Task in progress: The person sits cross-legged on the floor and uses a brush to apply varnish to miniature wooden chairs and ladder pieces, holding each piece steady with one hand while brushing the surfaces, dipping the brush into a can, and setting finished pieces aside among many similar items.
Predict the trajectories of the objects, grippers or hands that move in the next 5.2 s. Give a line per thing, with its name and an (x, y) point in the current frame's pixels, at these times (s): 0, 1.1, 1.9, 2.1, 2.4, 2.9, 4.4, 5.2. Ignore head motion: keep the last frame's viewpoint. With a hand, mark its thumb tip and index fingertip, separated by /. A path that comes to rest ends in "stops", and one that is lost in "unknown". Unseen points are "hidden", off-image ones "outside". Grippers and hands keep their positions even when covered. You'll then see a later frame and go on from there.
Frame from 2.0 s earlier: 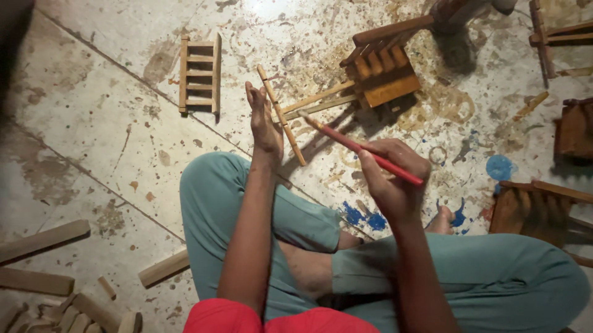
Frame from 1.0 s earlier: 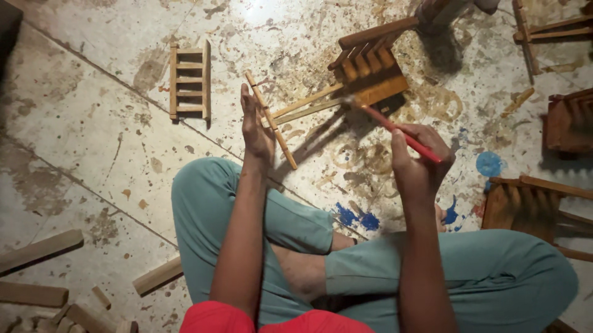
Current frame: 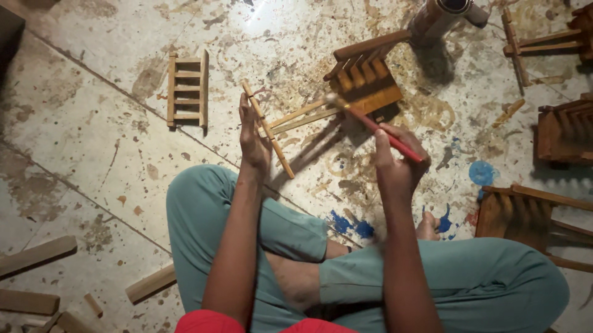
red-handled paintbrush: (375, 129) (337, 152) (366, 118) (361, 123) (385, 116) (371, 121) (426, 92) (433, 103)
left hand: (244, 109)/(245, 93) (251, 108)/(243, 94) (255, 106)/(248, 91) (255, 106)/(249, 91) (257, 107)/(250, 91) (259, 107)/(252, 91) (264, 103)/(254, 90) (256, 103)/(257, 93)
right hand: (383, 134)/(384, 128) (340, 150)/(343, 143) (363, 130)/(367, 117) (362, 128)/(363, 117) (380, 128)/(383, 116) (366, 130)/(372, 116) (429, 103)/(429, 87) (440, 116)/(437, 102)

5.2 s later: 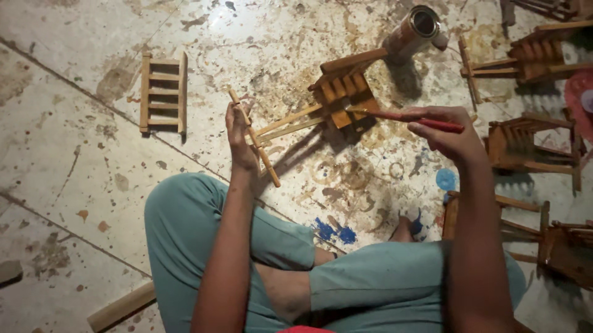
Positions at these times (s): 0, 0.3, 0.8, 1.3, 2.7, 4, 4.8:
red-handled paintbrush: (404, 117) (417, 135) (412, 89) (398, 89) (419, 90) (423, 135) (366, 154)
left hand: (236, 111)/(233, 99) (238, 108)/(234, 97) (238, 110)/(234, 99) (238, 112)/(235, 101) (256, 113)/(228, 103) (247, 111)/(244, 102) (241, 112)/(243, 100)
right hand: (410, 129)/(407, 117) (422, 146)/(418, 132) (418, 98)/(416, 85) (398, 98)/(398, 87) (422, 98)/(419, 86) (427, 149)/(428, 136) (369, 158)/(367, 154)

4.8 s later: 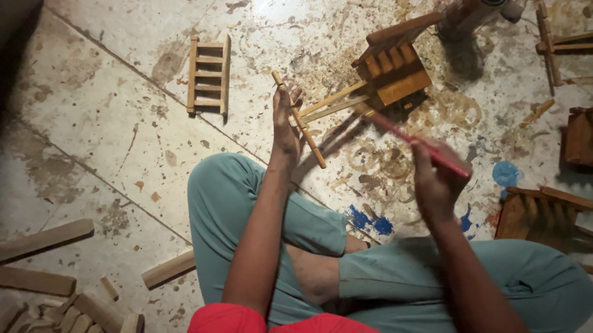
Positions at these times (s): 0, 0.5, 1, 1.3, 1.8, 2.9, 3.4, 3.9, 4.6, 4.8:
red-handled paintbrush: (413, 141) (353, 167) (353, 177) (356, 185) (347, 170) (412, 126) (401, 137) (392, 134) (417, 135) (439, 120)
left hand: (282, 94)/(284, 83) (271, 93)/(278, 77) (257, 95)/(280, 76) (256, 96)/(282, 76) (259, 98)/(285, 74) (272, 93)/(285, 83) (296, 98)/(299, 97) (312, 125)/(310, 103) (318, 129)/(309, 105) (306, 121)/(308, 105)
right hand: (416, 145)/(414, 140) (361, 186)/(363, 169) (363, 195)/(356, 187) (362, 208)/(354, 196) (356, 198)/(354, 186) (413, 133)/(409, 129) (399, 131)/(394, 132) (414, 128)/(411, 124) (425, 135)/(423, 129) (441, 122)/(439, 119)

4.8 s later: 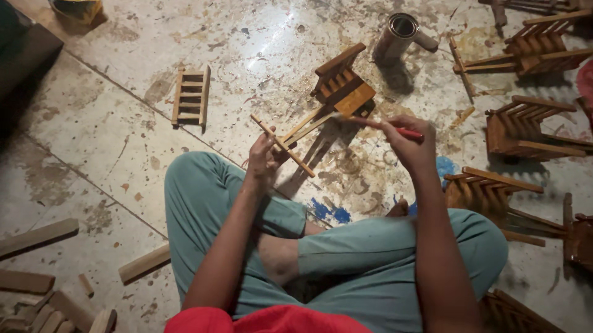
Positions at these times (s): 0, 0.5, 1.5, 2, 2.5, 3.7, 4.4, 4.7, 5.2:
red-handled paintbrush: (378, 126) (403, 127) (404, 131) (411, 125) (425, 125) (388, 139) (370, 142) (387, 139) (390, 132)
miniature wooden chair with long legs and crossbar: (324, 107) (322, 108) (319, 103) (319, 104) (307, 109) (309, 113) (308, 112) (312, 110) (309, 103)
left hand: (273, 134)/(277, 124) (254, 125)/(270, 127) (245, 125)/(253, 120) (253, 124)/(263, 124) (234, 134)/(245, 134) (232, 132)/(235, 126) (238, 129)/(234, 123) (242, 123)/(239, 116) (246, 125)/(241, 122)
right hand: (379, 126)/(379, 125) (409, 123)/(409, 122) (403, 132)/(402, 126) (414, 127)/(415, 121) (426, 127)/(427, 121) (386, 143)/(384, 136) (371, 146)/(371, 141) (398, 131)/(394, 135) (400, 131)/(400, 130)

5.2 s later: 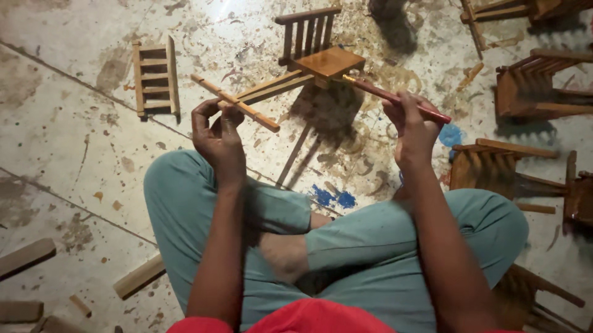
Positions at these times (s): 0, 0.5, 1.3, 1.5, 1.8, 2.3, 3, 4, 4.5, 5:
red-handled paintbrush: (394, 98) (371, 99) (468, 42) outside outside (431, 31) outside outside outside (500, 82)
miniature wooden chair with long legs and crossbar: (300, 72) (301, 68) (296, 83) (295, 85) (296, 86) (299, 83) (297, 87) stops
open metal varnish can: outside outside outside outside outside outside outside (434, 9) (433, 12) (442, 81)
left hand: (228, 107)/(220, 103) (216, 108)/(213, 109) (210, 106)/(203, 96) (209, 107)/(203, 97) (211, 111)/(205, 102) (218, 105)/(214, 97) (212, 111)/(208, 103) (205, 112)/(201, 104) stops
right hand: (406, 96)/(405, 95) (367, 105)/(367, 95) (464, 47)/(473, 39) outside outside (427, 25)/(432, 18) outside outside outside (483, 82)/(481, 80)

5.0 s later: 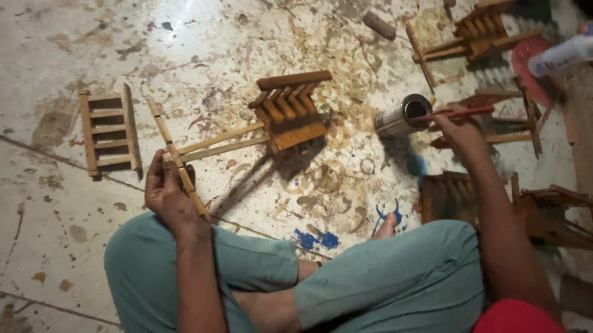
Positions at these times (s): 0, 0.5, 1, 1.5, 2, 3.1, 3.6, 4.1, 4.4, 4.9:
red-handled paintbrush: (450, 115) (431, 110) (427, 105) (424, 100) (432, 100) (431, 108) (436, 108) (431, 114) (434, 109) (426, 116)
open metal varnish can: (403, 117) (398, 116) (398, 116) (398, 116) (398, 116) (402, 129) (401, 126) (406, 132) (401, 126) (396, 139)
left hand: (165, 161)/(162, 153) (151, 143)/(146, 135) (162, 151)/(157, 143) (163, 149)/(158, 141) (162, 153)/(159, 145) stops
right hand: (436, 115)/(434, 113) (417, 106)/(412, 112) (433, 96)/(423, 103) (431, 86)/(424, 100) (433, 89)/(428, 102) (435, 97)/(431, 103) (429, 100)/(427, 107) (429, 104)/(426, 110) (428, 102)/(426, 112) (420, 105)/(420, 114)

